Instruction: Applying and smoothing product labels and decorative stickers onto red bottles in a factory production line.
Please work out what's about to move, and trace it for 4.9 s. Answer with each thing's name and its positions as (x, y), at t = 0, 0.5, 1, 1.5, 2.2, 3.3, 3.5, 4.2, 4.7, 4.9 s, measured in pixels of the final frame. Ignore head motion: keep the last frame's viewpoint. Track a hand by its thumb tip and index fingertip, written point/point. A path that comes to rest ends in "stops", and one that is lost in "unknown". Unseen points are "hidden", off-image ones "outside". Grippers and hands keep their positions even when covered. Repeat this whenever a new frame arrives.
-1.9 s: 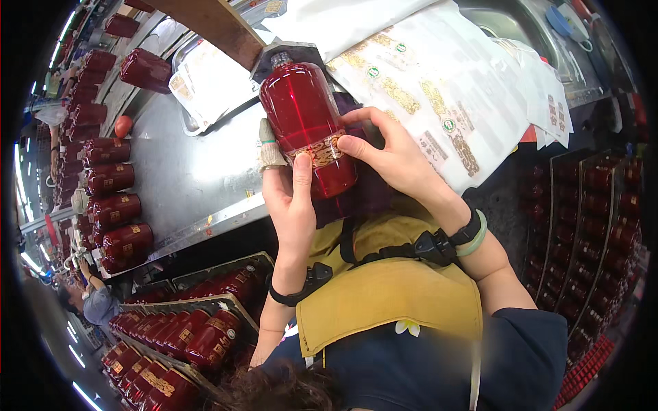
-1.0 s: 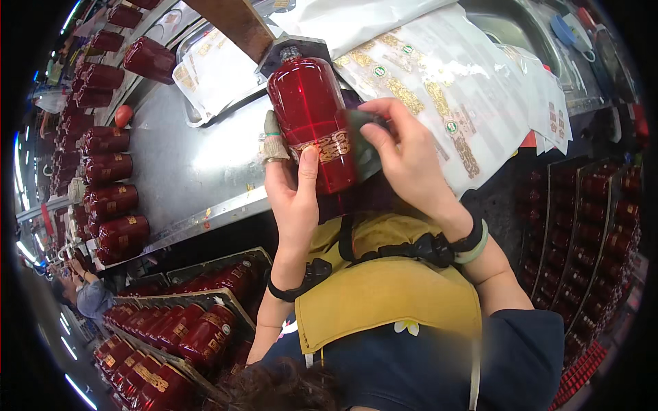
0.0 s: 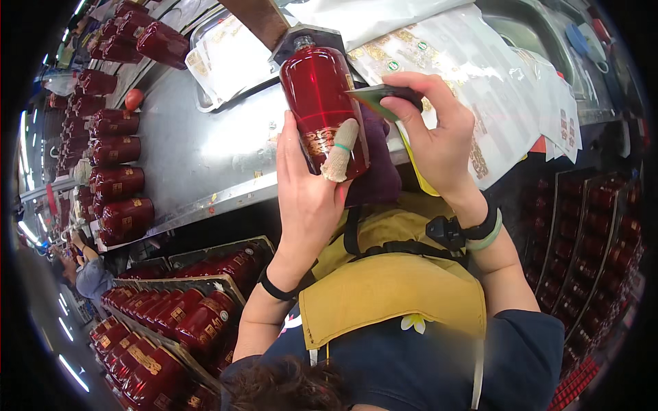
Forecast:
dark green squeegee card: (385, 100) (338, 105) (365, 129) (393, 124) (394, 122) (375, 144) (403, 130) (360, 153) (351, 167) (336, 199)
left hand: (342, 171)/(344, 120) (343, 171)/(289, 118) (353, 176)/(297, 111) (328, 150)/(297, 105) (324, 148)/(299, 108) (356, 204)/(328, 149) (352, 197)/(309, 150) (344, 168)/(299, 129) (343, 168)/(300, 126) (346, 166)/(296, 124)
right hand: (390, 100)/(390, 80) (366, 117)/(351, 109) (386, 121)/(379, 113) (351, 149)/(361, 97) (357, 150)/(360, 96) (371, 139)/(375, 112) (402, 126)/(410, 99) (373, 199)/(349, 186) (383, 172)/(365, 169) (367, 178)/(350, 176)

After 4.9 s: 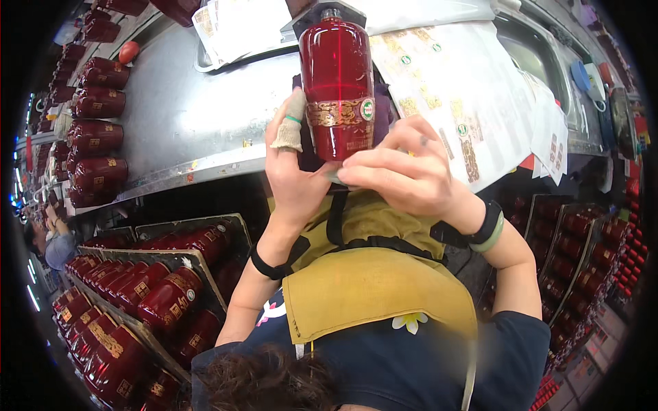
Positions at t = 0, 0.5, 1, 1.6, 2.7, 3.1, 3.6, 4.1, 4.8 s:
dark green squeegee card: (335, 177) (355, 77) (398, 74) (395, 128) (396, 110) (395, 111) (393, 116) (383, 124) (429, 87)
gold ornamental sticker: (321, 114) (336, 113) (347, 113) (348, 115) (343, 117) (341, 117) (344, 116) (345, 115) (358, 114)
left hand: (343, 148)/(302, 94) (343, 149)/(303, 96) (361, 160)/(322, 89) (312, 111)/(301, 71) (323, 119)/(306, 81) (313, 115)/(300, 97) (310, 119)/(283, 82) (347, 149)/(307, 88) (360, 153)/(344, 99)
right hand: (369, 160)/(354, 154) (377, 109)/(368, 97) (400, 80)/(400, 66) (344, 171)/(383, 114) (357, 109)/(382, 105) (350, 112)/(379, 104) (387, 102)/(390, 85) (379, 110)/(388, 95) (428, 82)/(440, 55)

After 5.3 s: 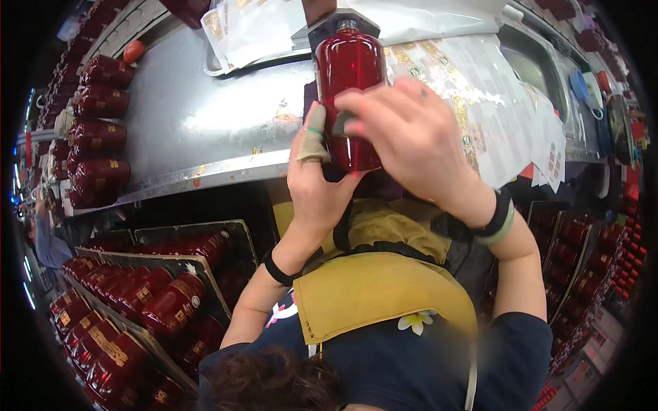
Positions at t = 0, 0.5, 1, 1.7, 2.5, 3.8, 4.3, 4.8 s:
dark green squeegee card: (343, 122) (359, 92) (375, 63) (376, 78) (411, 71) (428, 103) (418, 114) (409, 118)
left hand: (363, 162)/(321, 110) (354, 157)/(310, 99) (354, 162)/(306, 100) (356, 160)/(314, 102) (348, 155)/(314, 90) (362, 168)/(310, 102) (344, 136)/(315, 89) (342, 144)/(313, 90)
right hand: (362, 134)/(351, 116) (374, 111)/(362, 103) (381, 79)/(372, 68) (391, 73)/(388, 63) (410, 74)/(415, 60) (401, 95)/(397, 78) (388, 112)/(388, 84) (370, 131)/(384, 83)

